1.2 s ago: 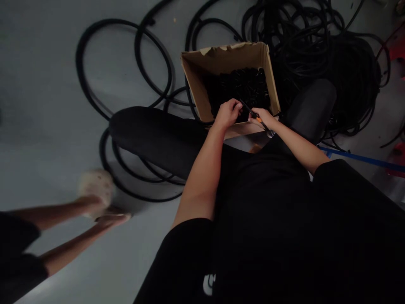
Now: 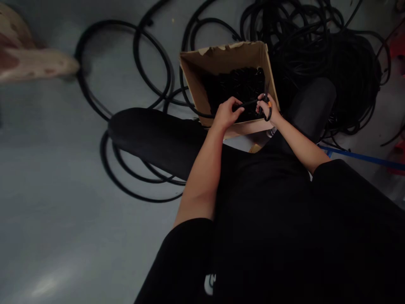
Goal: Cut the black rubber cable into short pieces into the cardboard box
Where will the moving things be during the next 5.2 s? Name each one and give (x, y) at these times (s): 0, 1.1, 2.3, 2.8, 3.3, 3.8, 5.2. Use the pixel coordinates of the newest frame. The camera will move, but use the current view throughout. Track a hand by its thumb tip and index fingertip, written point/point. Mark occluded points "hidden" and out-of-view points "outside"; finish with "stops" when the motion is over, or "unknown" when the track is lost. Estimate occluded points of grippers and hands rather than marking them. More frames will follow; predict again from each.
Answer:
orange and black scissors: (268, 104) (257, 114) hidden (258, 113) stops
long black rubber cable: (246, 105) (244, 106) (241, 108) (241, 106) (239, 105) (239, 106) (237, 103)
left hand: (247, 109)/(242, 107) (246, 107)/(243, 106) (239, 109)/(242, 107) (239, 108)/(241, 106) (237, 107)/(241, 105) (240, 105)/(240, 110) (240, 97)/(238, 108)
right hand: (245, 101)/(251, 98) (245, 117)/(249, 113) unknown

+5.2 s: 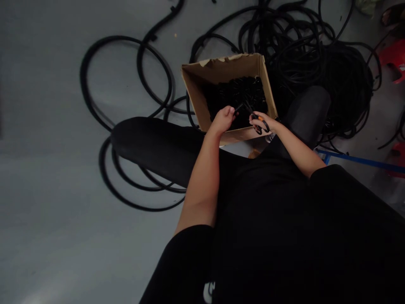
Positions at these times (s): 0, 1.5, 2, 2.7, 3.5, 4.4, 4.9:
orange and black scissors: (258, 117) (253, 122) (254, 123) (255, 120) (253, 124) (254, 122) (253, 126)
left hand: (238, 104)/(237, 115) (241, 115)/(241, 113) (243, 112)/(242, 116) (244, 108)/(239, 110) (245, 117)/(241, 114) (245, 114)/(239, 112) (248, 113)/(239, 105)

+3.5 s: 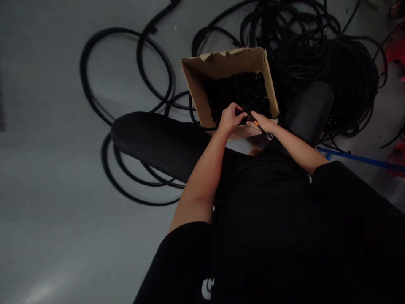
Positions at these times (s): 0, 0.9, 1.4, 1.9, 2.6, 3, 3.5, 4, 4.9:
left hand: (247, 114)/(242, 111) (247, 110)/(240, 108) (249, 109)/(241, 101) (248, 105)/(241, 103) (243, 111)/(242, 107) (243, 112)/(241, 109) (247, 106)/(242, 107) (247, 113)/(244, 113) (247, 106)/(244, 114)

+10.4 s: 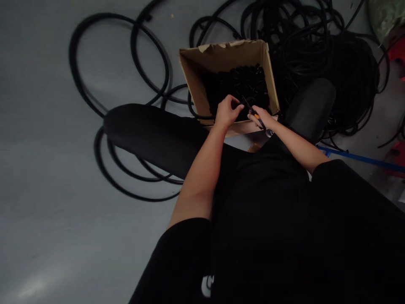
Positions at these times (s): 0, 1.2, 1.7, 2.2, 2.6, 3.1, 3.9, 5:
left hand: (248, 105)/(244, 100) (245, 108)/(245, 104) (245, 109)/(246, 104) (246, 107)/(245, 103) (243, 108)/(244, 105) (240, 109)/(242, 105) (242, 111)/(241, 105) (245, 109)/(245, 104)

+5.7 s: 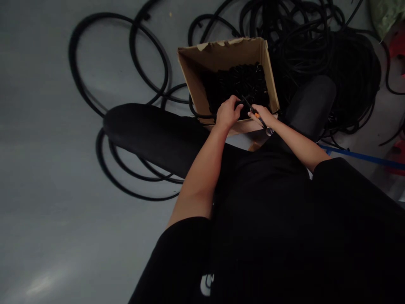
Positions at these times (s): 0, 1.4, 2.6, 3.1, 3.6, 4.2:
right hand: (244, 112)/(251, 114) (240, 115)/(250, 115) (245, 115)/(251, 114) (246, 115)/(252, 114) (247, 120)/(250, 116) (244, 116)/(250, 116)

